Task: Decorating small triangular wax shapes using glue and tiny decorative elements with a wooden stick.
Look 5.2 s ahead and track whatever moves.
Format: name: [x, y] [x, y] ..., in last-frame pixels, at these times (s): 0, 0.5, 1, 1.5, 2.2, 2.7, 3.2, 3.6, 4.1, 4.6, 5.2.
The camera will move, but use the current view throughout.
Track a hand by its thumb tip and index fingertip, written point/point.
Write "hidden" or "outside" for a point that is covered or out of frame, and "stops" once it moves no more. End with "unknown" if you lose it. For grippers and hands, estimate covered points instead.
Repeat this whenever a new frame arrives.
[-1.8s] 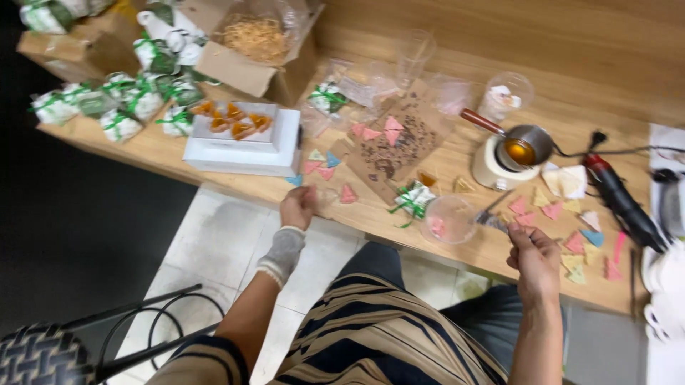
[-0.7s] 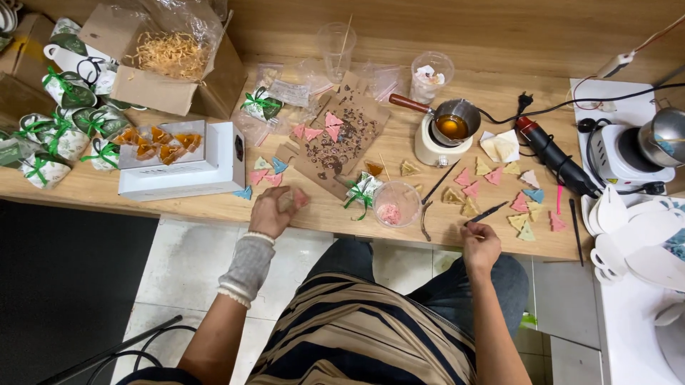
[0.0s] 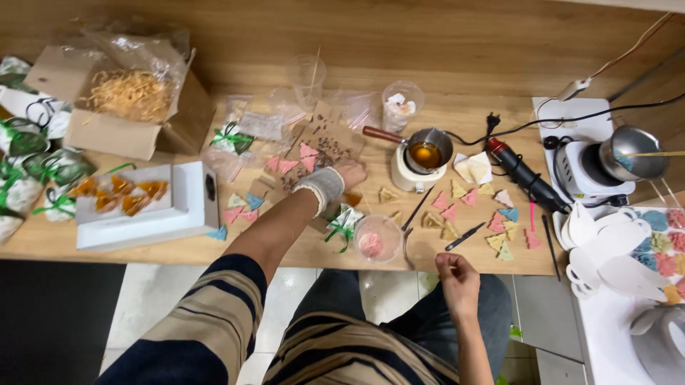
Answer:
pink tree-shaped wax piece: [280, 234] [280, 234] [278, 231] [277, 228] [336, 228] [386, 239] [381, 239] [384, 243] [385, 242] [385, 239] [385, 234]
clear tree-shaped mold: [280, 235] [280, 235] [278, 232] [277, 230] [336, 229] [386, 241] [382, 240] [385, 243] [386, 243] [386, 240] [386, 235]
thin wooden stick: [365, 202] [371, 201] [350, 211] [426, 234] [413, 270] [466, 271] [465, 301] [459, 297] [463, 301] [466, 291] [465, 291]
left hand: [353, 181]/[355, 177] [355, 176]/[364, 172] [305, 201]/[312, 193] [280, 239]/[275, 208] [338, 246]/[325, 197] [393, 261]/[386, 214] [384, 259]/[398, 217] [386, 264]/[401, 217] [388, 269]/[399, 207] [389, 266]/[400, 204] [392, 262]/[392, 196]
right hand: [440, 256]/[439, 257] [442, 255]/[439, 254] [361, 218]/[364, 194] [415, 223]/[413, 222] [384, 238]/[379, 222] [447, 241]/[433, 223] [423, 251]/[418, 248] [419, 255]/[417, 253] stops

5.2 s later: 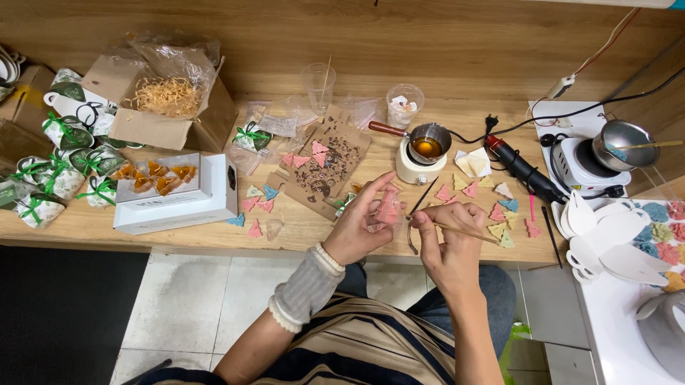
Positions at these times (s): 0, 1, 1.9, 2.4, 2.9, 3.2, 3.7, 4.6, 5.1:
left hand: [394, 232]/[393, 172] [398, 228]/[386, 170] [394, 225]/[387, 171] [397, 224]/[390, 183] [401, 223]/[389, 191] [401, 224]/[392, 194] [398, 221]/[389, 193] [398, 217]/[383, 195] [396, 214]/[390, 191]
right hand: [416, 215]/[418, 220] [419, 214]/[417, 220] [418, 214]/[417, 218] [415, 215]/[419, 206] [422, 210]/[419, 204] [416, 212]/[413, 209] stops

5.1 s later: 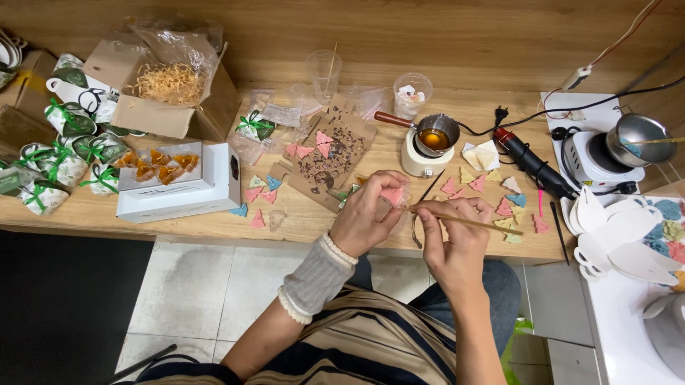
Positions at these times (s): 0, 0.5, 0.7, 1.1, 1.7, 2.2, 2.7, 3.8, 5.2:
thin wooden stick: [462, 220] [473, 223] [472, 221] [463, 223] [474, 221] [473, 219] [475, 234] [459, 212] [459, 210]
flat metal scraper tool: [414, 230] [414, 230] [414, 230] [414, 230] [414, 230] [414, 230] [414, 230] [414, 230] [421, 208]
left hand: [402, 207]/[395, 184] [406, 212]/[395, 180] [402, 211]/[393, 181] [405, 214]/[397, 185] [412, 215]/[400, 185] [413, 218]/[403, 186] [412, 225]/[410, 186] [383, 219]/[383, 193] [384, 222]/[385, 170]
right hand: [422, 209]/[419, 207] [425, 209]/[421, 207] [425, 209]/[421, 208] [419, 213]/[417, 211] [421, 210]/[420, 208] [422, 211]/[419, 209] [414, 212]/[413, 206] [465, 202]/[456, 208] [435, 224]/[431, 236]

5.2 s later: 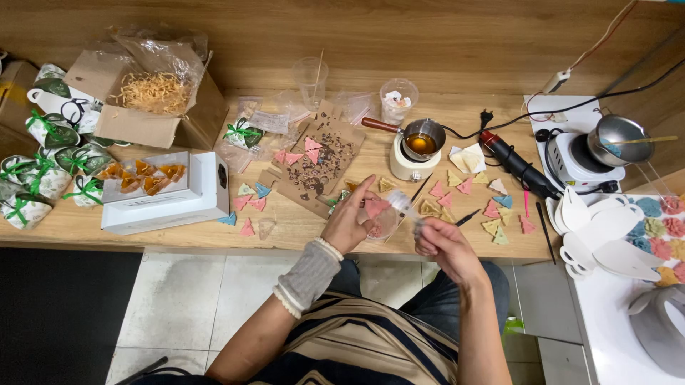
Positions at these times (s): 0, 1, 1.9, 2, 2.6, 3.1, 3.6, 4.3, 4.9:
pink tree-shaped wax piece: [375, 206] [374, 208] [359, 213] [360, 217] [382, 217] [378, 221] [381, 225] [383, 225] [383, 217]
clear tree-shaped mold: [375, 207] [374, 209] [359, 214] [360, 218] [382, 216] [378, 221] [381, 225] [383, 225] [383, 218]
flat metal scraper tool: [409, 214] [401, 220] [430, 229] [425, 227] hidden hidden hidden hidden hidden
left hand: [374, 227]/[373, 175] [376, 225]/[377, 176] [350, 213]/[359, 202] [349, 216]/[361, 205] [373, 217]/[379, 206] [372, 217]/[377, 213] [377, 221]/[380, 213] [378, 225]/[380, 216] [372, 211]/[374, 206]
right hand: [424, 228]/[421, 240] [426, 226]/[422, 235] [424, 241]/[427, 240] [420, 240]/[424, 236] [391, 221]/[389, 210] [391, 224]/[388, 212] [391, 222]/[388, 212] [395, 224]/[391, 214] [392, 223]/[386, 217]

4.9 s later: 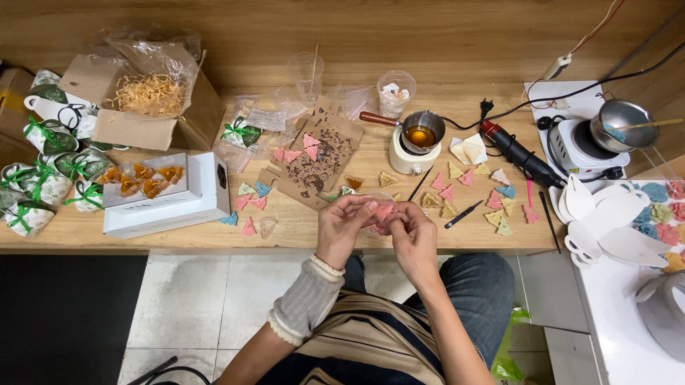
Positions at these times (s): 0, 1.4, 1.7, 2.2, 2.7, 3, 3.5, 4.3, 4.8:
pink tree-shaped wax piece: [383, 212] [385, 216] [385, 216] [366, 204] [365, 211] [376, 212] [377, 206] [380, 196] [368, 192]
clear tree-shaped mold: [383, 213] [383, 216] [383, 217] [364, 206] [362, 211] [373, 210] [374, 205] [375, 197] [364, 195]
flat metal scraper tool: hidden hidden [416, 224] [424, 228] [433, 239] hidden hidden hidden hidden
left hand: [372, 206]/[374, 201] [384, 217]/[388, 201] [382, 215]/[385, 202] [355, 203]/[363, 189] [350, 211]/[355, 191] [370, 205]/[374, 198] [379, 206]/[378, 205] [370, 185]/[376, 180] [357, 179]/[361, 184]
right hand: [393, 218]/[387, 212] [393, 212]/[396, 211] [400, 210]/[401, 210] [421, 214]/[428, 207] [400, 221]/[410, 224] [408, 198]/[403, 197] [382, 212]/[385, 206] [386, 199]/[384, 189] [378, 198]/[384, 184]

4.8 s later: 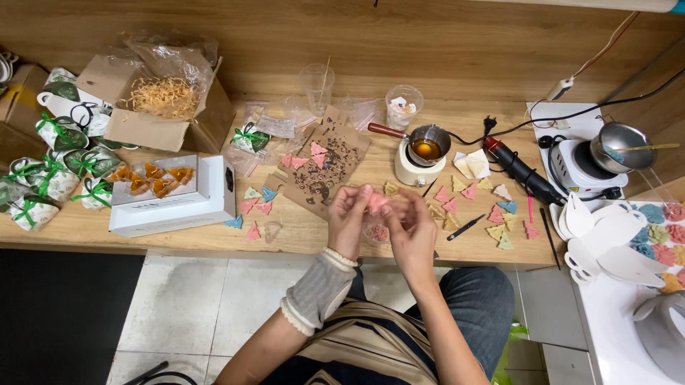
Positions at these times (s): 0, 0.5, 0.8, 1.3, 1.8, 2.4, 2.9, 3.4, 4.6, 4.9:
pink tree-shaped wax piece: [377, 202] [384, 204] [391, 206] [394, 203] [389, 213] [391, 215] [389, 218] [368, 223] [386, 215] [384, 217]
clear tree-shaped mold: [377, 204] [379, 205] [380, 212] [384, 207] [317, 209] [318, 216] [318, 223] stops
flat metal scraper tool: hidden hidden hidden hidden hidden hidden hidden [424, 234] [413, 216] [414, 214]
left hand: [366, 190]/[369, 195] [388, 208]/[380, 186] [396, 215]/[393, 200] [391, 209]/[389, 194] [328, 206]/[323, 197] [340, 218]/[338, 207] [374, 211]/[390, 208] [354, 220]/[365, 211] [381, 224]/[389, 208] [385, 228]/[394, 210]
right hand: [386, 208]/[392, 195] [392, 207]/[394, 199] [400, 204]/[398, 202] [404, 201]/[404, 201] [401, 208]/[404, 206] [403, 212]/[400, 211] [408, 211]/[403, 208] [405, 238]/[411, 244] [425, 211]/[423, 211] [426, 209]/[426, 211]

